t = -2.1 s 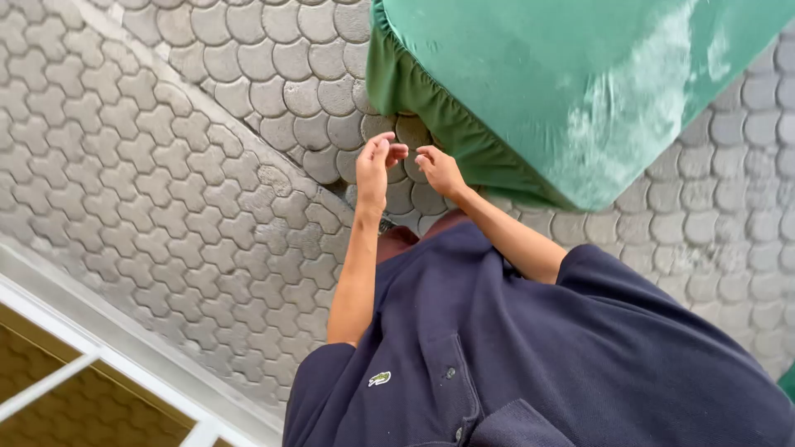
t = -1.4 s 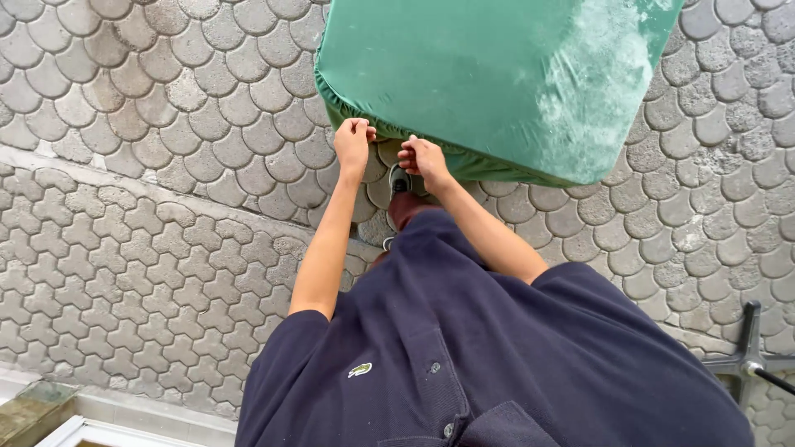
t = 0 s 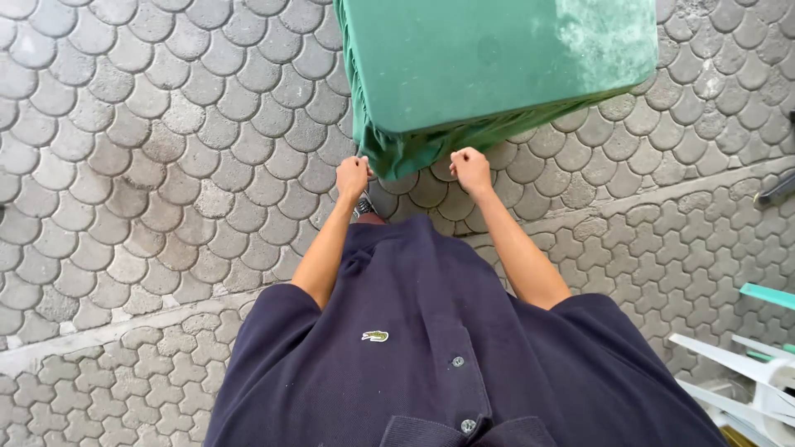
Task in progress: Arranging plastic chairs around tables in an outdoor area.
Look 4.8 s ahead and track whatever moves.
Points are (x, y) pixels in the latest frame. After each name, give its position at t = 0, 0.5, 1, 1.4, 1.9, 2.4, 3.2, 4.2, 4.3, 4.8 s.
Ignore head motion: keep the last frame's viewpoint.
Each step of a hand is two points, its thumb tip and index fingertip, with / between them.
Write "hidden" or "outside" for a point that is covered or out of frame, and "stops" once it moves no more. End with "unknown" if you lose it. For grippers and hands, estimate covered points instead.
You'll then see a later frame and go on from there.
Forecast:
left hand: (364, 159)/(368, 173) (275, 230)/(286, 225) (205, 246)/(156, 229) (165, 264)/(187, 264) (227, 193)/(245, 198) (522, 176)/(513, 179) (789, 212)/(779, 211) outside outside outside
right hand: (451, 156)/(449, 164) (419, 159)/(426, 135) (240, 191)/(228, 215) (157, 177)/(143, 191) (372, 143)/(362, 122) (595, 205)/(586, 194) (756, 263)/(754, 258) outside outside outside

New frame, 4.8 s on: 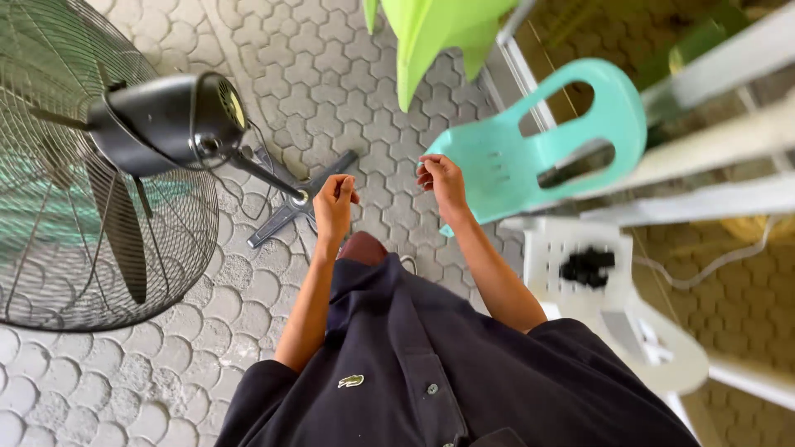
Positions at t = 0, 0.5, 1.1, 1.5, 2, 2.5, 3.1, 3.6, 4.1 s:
left hand: (349, 181)/(356, 184) (303, 30)/(310, 36) outside outside outside outside outside outside outside
right hand: (427, 161)/(421, 161) (355, 18)/(349, 20) outside outside outside outside outside outside outside

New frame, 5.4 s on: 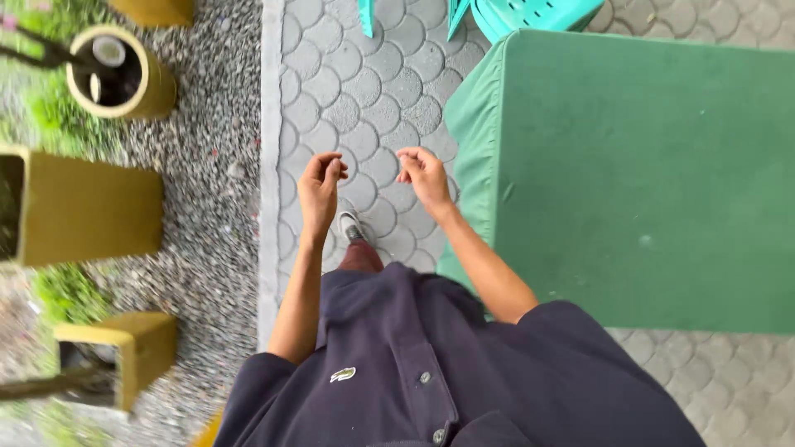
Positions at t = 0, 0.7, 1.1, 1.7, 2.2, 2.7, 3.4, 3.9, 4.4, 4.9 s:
left hand: (336, 161)/(341, 156) outside outside outside outside outside outside outside outside outside
right hand: (403, 159)/(397, 155) outside outside outside outside outside outside outside outside outside

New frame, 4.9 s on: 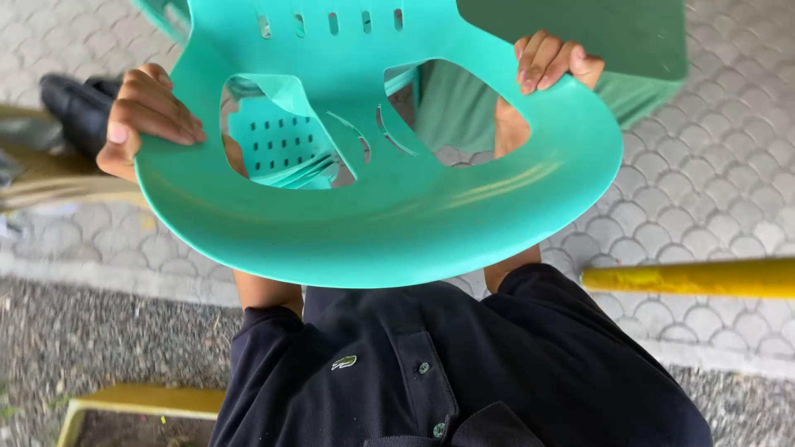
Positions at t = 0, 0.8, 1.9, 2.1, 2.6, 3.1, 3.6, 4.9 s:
turquoise plastic chair: (354, 87) (517, 114) (745, 134) outside outside outside outside (667, 104)
left hand: (121, 120)/(177, 141) (446, 12)/(456, 36) (714, 32)/(709, 50) outside/(769, 12) outside outside outside (770, 98)/(759, 108)
right hand: (578, 53)/(552, 90) (630, 186)/(670, 189) outside outside outside outside outside (727, 41)/(709, 40)

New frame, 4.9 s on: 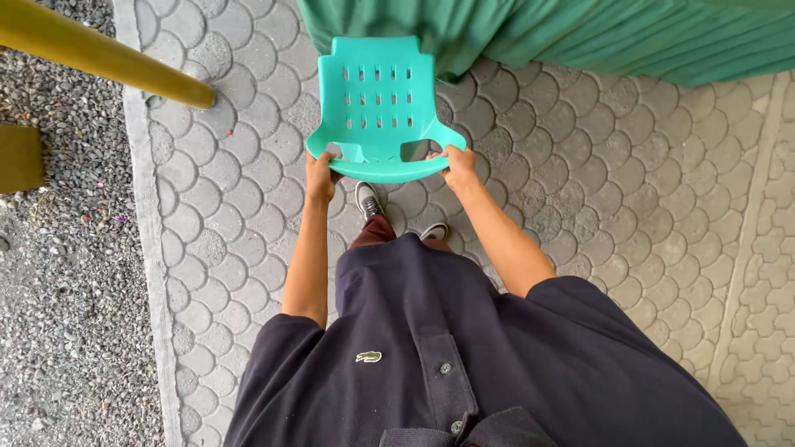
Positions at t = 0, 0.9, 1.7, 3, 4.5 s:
turquoise plastic chair: (379, 118) (371, 130) (361, 106) stops
left hand: (331, 151)/(321, 144) (317, 170)/(313, 176) (302, 241)/(307, 233) outside outside
right hand: (443, 153)/(454, 145) (433, 168)/(436, 171) (403, 211)/(398, 204) outside outside

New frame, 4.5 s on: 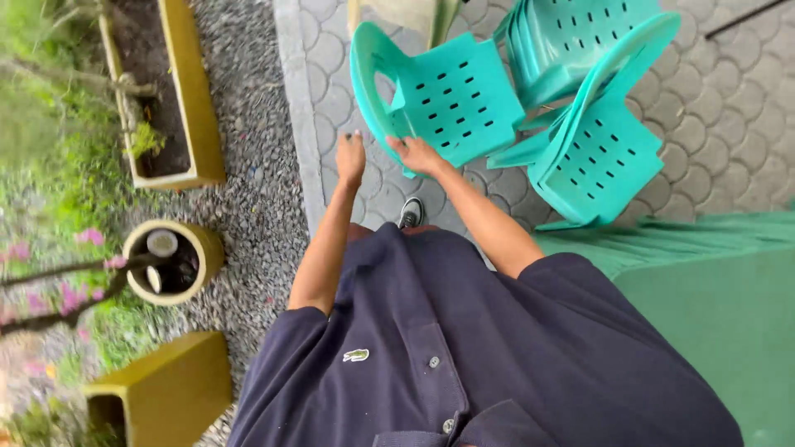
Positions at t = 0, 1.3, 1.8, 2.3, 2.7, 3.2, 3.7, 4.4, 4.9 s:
turquoise plastic chair: (437, 99) (396, 141) (412, 226) (460, 342) outside outside outside outside outside
left hand: (359, 135)/(353, 135) (346, 118)/(338, 100) (381, 214)/(368, 186) (425, 289)/(434, 256) (429, 381)/(448, 358) outside outside outside outside
right hand: (390, 138)/(403, 151) (356, 151)/(341, 189) (422, 247)/(380, 262) outside/(551, 421) outside outside outside outside outside

